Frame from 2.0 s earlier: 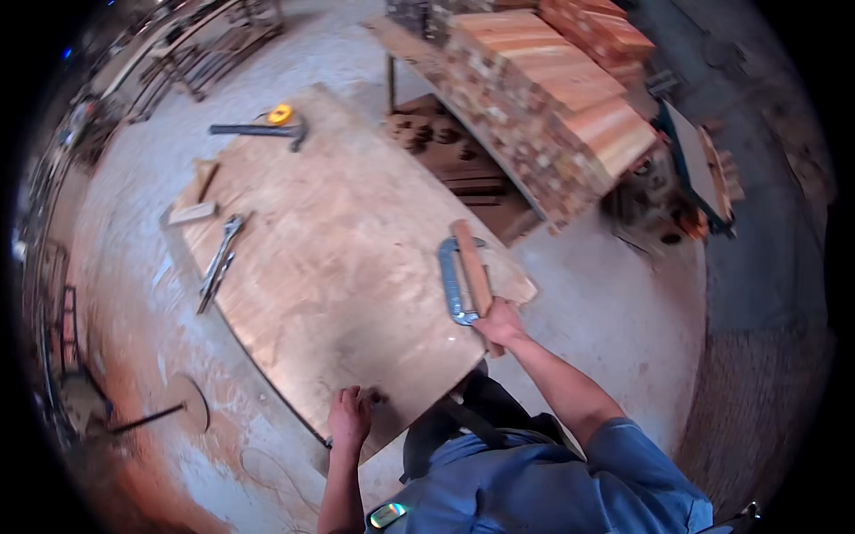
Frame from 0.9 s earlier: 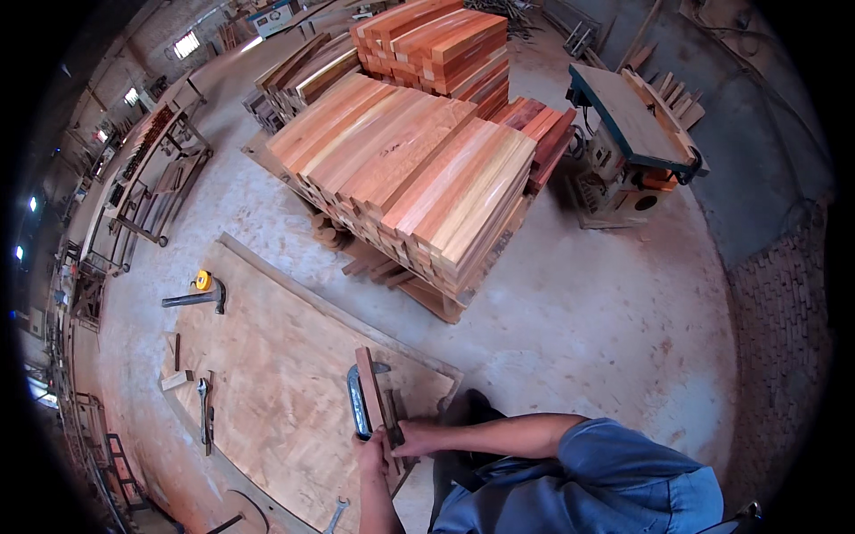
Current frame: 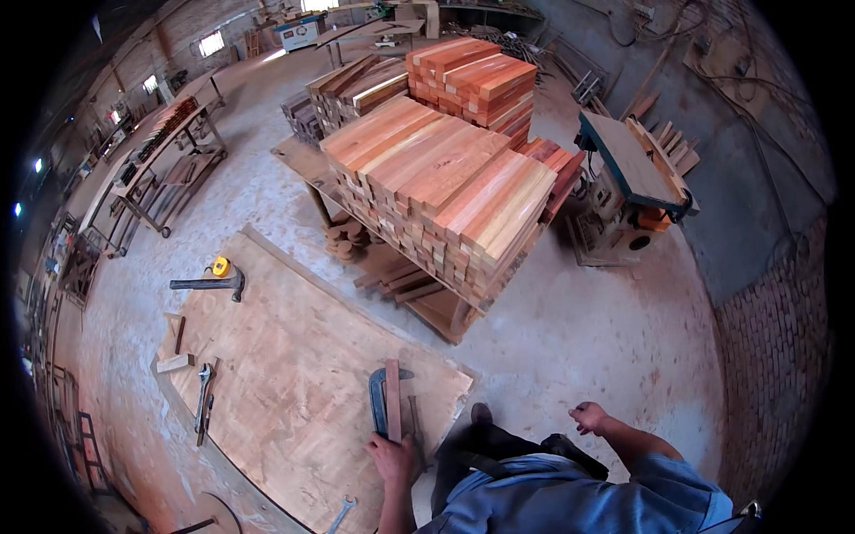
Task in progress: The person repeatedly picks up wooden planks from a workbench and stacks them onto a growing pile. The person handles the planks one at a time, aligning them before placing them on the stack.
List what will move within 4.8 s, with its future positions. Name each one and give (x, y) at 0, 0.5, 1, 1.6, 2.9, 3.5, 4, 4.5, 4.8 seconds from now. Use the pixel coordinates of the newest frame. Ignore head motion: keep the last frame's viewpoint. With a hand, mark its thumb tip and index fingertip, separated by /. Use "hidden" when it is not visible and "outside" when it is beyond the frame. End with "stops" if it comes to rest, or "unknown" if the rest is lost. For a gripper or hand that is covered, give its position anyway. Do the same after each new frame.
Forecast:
left hand: (408, 438)/(380, 438) (412, 431)/(374, 425) (409, 437)/(369, 431) (416, 441)/(380, 428) (426, 431)/(387, 424) (445, 316)/(410, 293) (430, 224)/(400, 205) stops
right hand: (567, 413)/(573, 414) (568, 372)/(568, 377) (585, 347)/(584, 353) (573, 353)/(572, 358) (567, 318)/(567, 313) (541, 231)/(541, 209) (485, 219)/(485, 203) stops

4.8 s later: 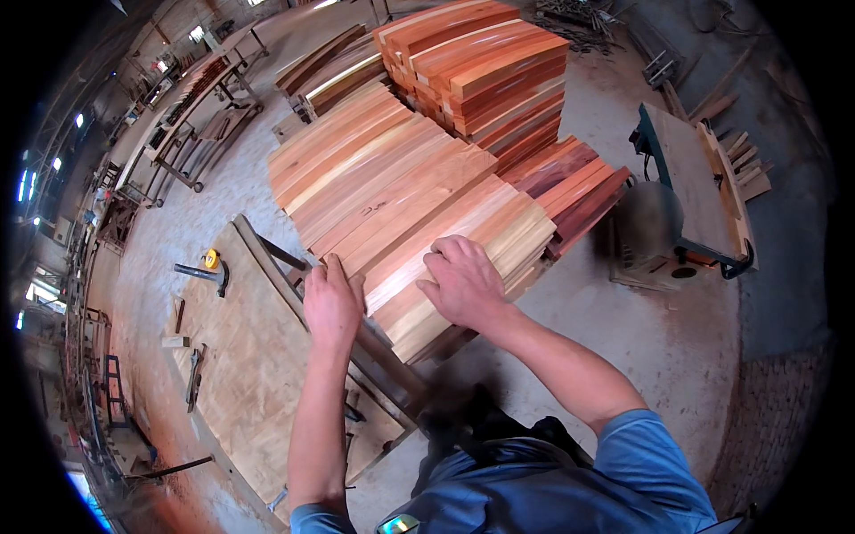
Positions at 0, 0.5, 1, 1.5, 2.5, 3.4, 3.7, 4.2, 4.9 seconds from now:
pair of reddish planks: (414, 212) (413, 211) (416, 209) (427, 201) (433, 194) (268, 347) (257, 411) (251, 424) (243, 420)
left hand: (359, 278)/(332, 256) (359, 275)/(339, 257) (364, 271)/(343, 253) (372, 268)/(349, 253) (398, 243)/(363, 222) (281, 386)/(256, 363) (266, 442)/(253, 435) (262, 444)/(248, 433) (252, 427)/(232, 411)
right hand: (423, 284)/(432, 264) (423, 285)/(430, 262) (423, 285)/(430, 262) (424, 285)/(432, 263) (422, 287)/(429, 265) (428, 278)/(437, 251) (457, 267)/(457, 242) (470, 250)/(473, 225) (434, 274)/(449, 245)

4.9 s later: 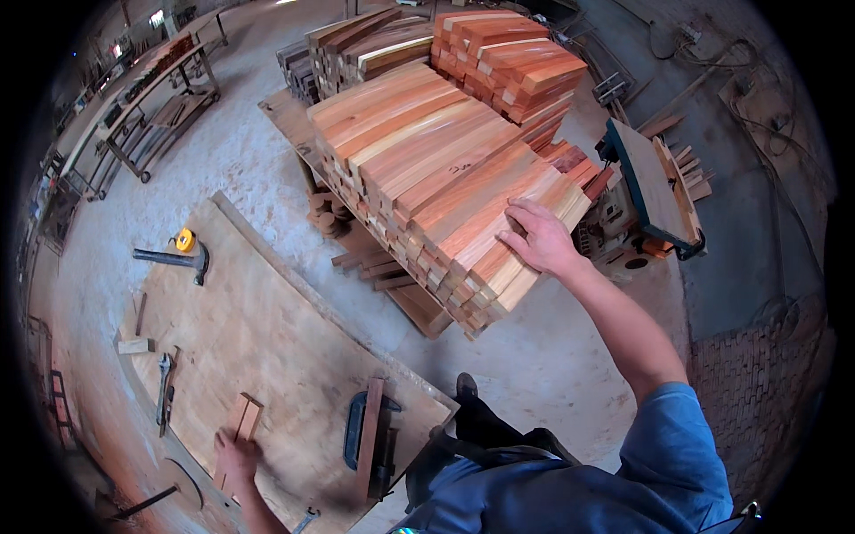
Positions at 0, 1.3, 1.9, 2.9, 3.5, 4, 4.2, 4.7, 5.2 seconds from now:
reddish plank with black marking: (462, 167) (464, 166) (476, 165) (480, 218) stops
salmon-red plank: hidden (486, 149) (486, 149) (486, 149) (478, 170) (488, 157) (488, 161) (484, 164) (491, 189)
left hand: (247, 445)/(219, 428) (405, 216)/(397, 188) (411, 212)/(411, 186) (378, 227)/(375, 234) (378, 221)/(381, 228) (370, 206)/(374, 204) (373, 205)/(374, 207) (334, 253)/(330, 246) (377, 288)/(359, 261)

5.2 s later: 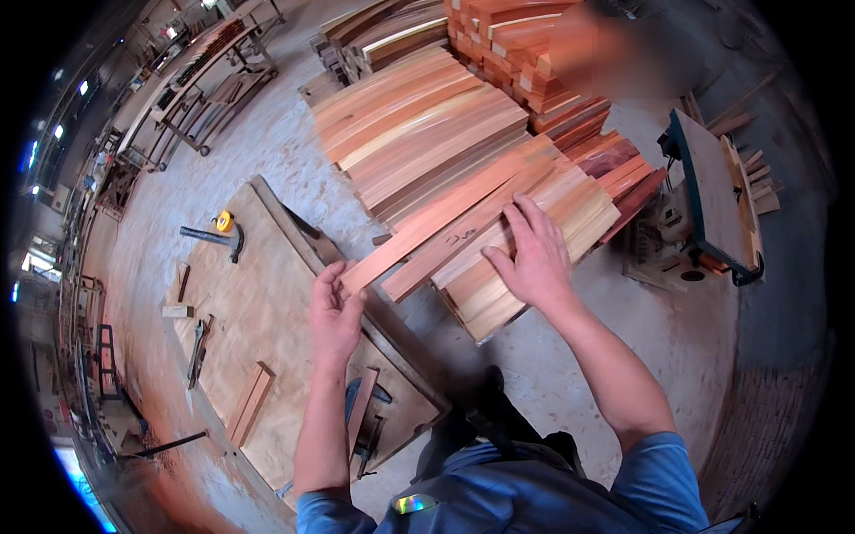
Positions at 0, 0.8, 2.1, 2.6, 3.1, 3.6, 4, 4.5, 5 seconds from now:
reddish plank with black marking: (470, 230) (470, 230) (486, 210) (334, 331) (307, 400) (284, 419) (287, 421) (279, 427) (279, 427)
salmon-red plank: (448, 210) (434, 217) (480, 197) (308, 341) (292, 405) (271, 415) (277, 417) (270, 424) (270, 424)
left hand: (360, 291)/(345, 265) (363, 294)/(354, 269) (448, 256)/(423, 209) (302, 377)/(353, 358) (315, 428)/(306, 412) (278, 443)/(264, 428) (281, 438)/(267, 417) (367, 382)/(346, 355) (472, 338)/(452, 306)
right hand: (492, 250)/(511, 207) (492, 249)/(512, 206) (499, 238)/(524, 200) (510, 233)/(528, 198) (535, 210)/(543, 185) (543, 210)/(552, 184) (511, 227)/(527, 201) (530, 220)/(542, 191) (599, 202)/(600, 189)

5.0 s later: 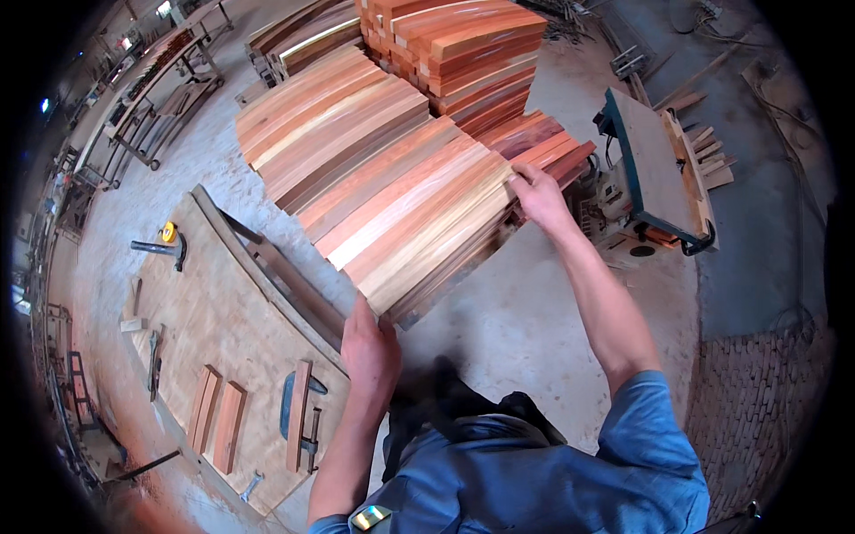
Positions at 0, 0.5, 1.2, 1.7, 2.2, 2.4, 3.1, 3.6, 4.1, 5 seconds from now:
pair of pale yellow planks: (442, 240) (442, 236) (398, 379) (283, 444) (268, 440) (266, 451) stops
orange-tan plank: (427, 219) (427, 219) (427, 219) (427, 219) (427, 219) (427, 219) (427, 219) (424, 223) (469, 305) (445, 248)
left hand: (386, 320)/(362, 288) (388, 318)/(364, 289) (347, 428)/(311, 406) (299, 461)/(270, 445) (275, 448)/(253, 437) (268, 412)/(267, 416) (355, 303)/(331, 281) (368, 297)/(347, 281) (407, 375)/(387, 354) (373, 327)/(350, 307)
right hand: (512, 177)/(516, 165) (517, 168)/(516, 162) (491, 304)/(481, 299) (349, 381)/(349, 359) (405, 384)/(409, 370) (446, 348)/(448, 337) (508, 174)/(515, 158) (511, 163)/(509, 154) (537, 229)/(530, 227) (531, 158)/(519, 154)

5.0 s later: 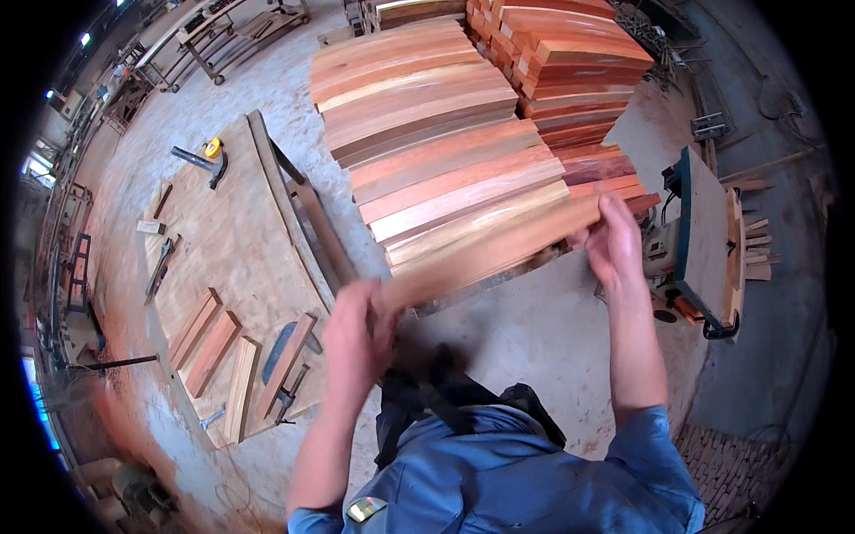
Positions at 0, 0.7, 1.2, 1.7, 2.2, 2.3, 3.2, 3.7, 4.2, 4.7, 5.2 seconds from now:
orange-tan plank: (492, 254) (467, 181) stops
pair of cream and yellow planks: (474, 224) (475, 232) (471, 234) (444, 248) (302, 366) (292, 382) (238, 382) (240, 381) (234, 390) stops
left hand: (392, 309)/(376, 281) (405, 276)/(396, 254) (397, 274)/(392, 254) (363, 293)/(339, 262) (290, 405)/(280, 391) (286, 421)/(278, 410) (262, 406)/(233, 388) (254, 404)/(225, 383) (264, 364)/(262, 349) (327, 289)/(329, 273) (383, 223)/(374, 186)
right hand: (602, 192)/(592, 183) (564, 182)/(564, 178) (560, 179)/(559, 179) (585, 195)/(588, 170) (376, 267)/(370, 258) (342, 288)/(342, 286) (333, 338)/(339, 331) (453, 331)/(457, 324) (517, 279)/(527, 242) (503, 277)/(497, 244) (514, 265)/(510, 247)

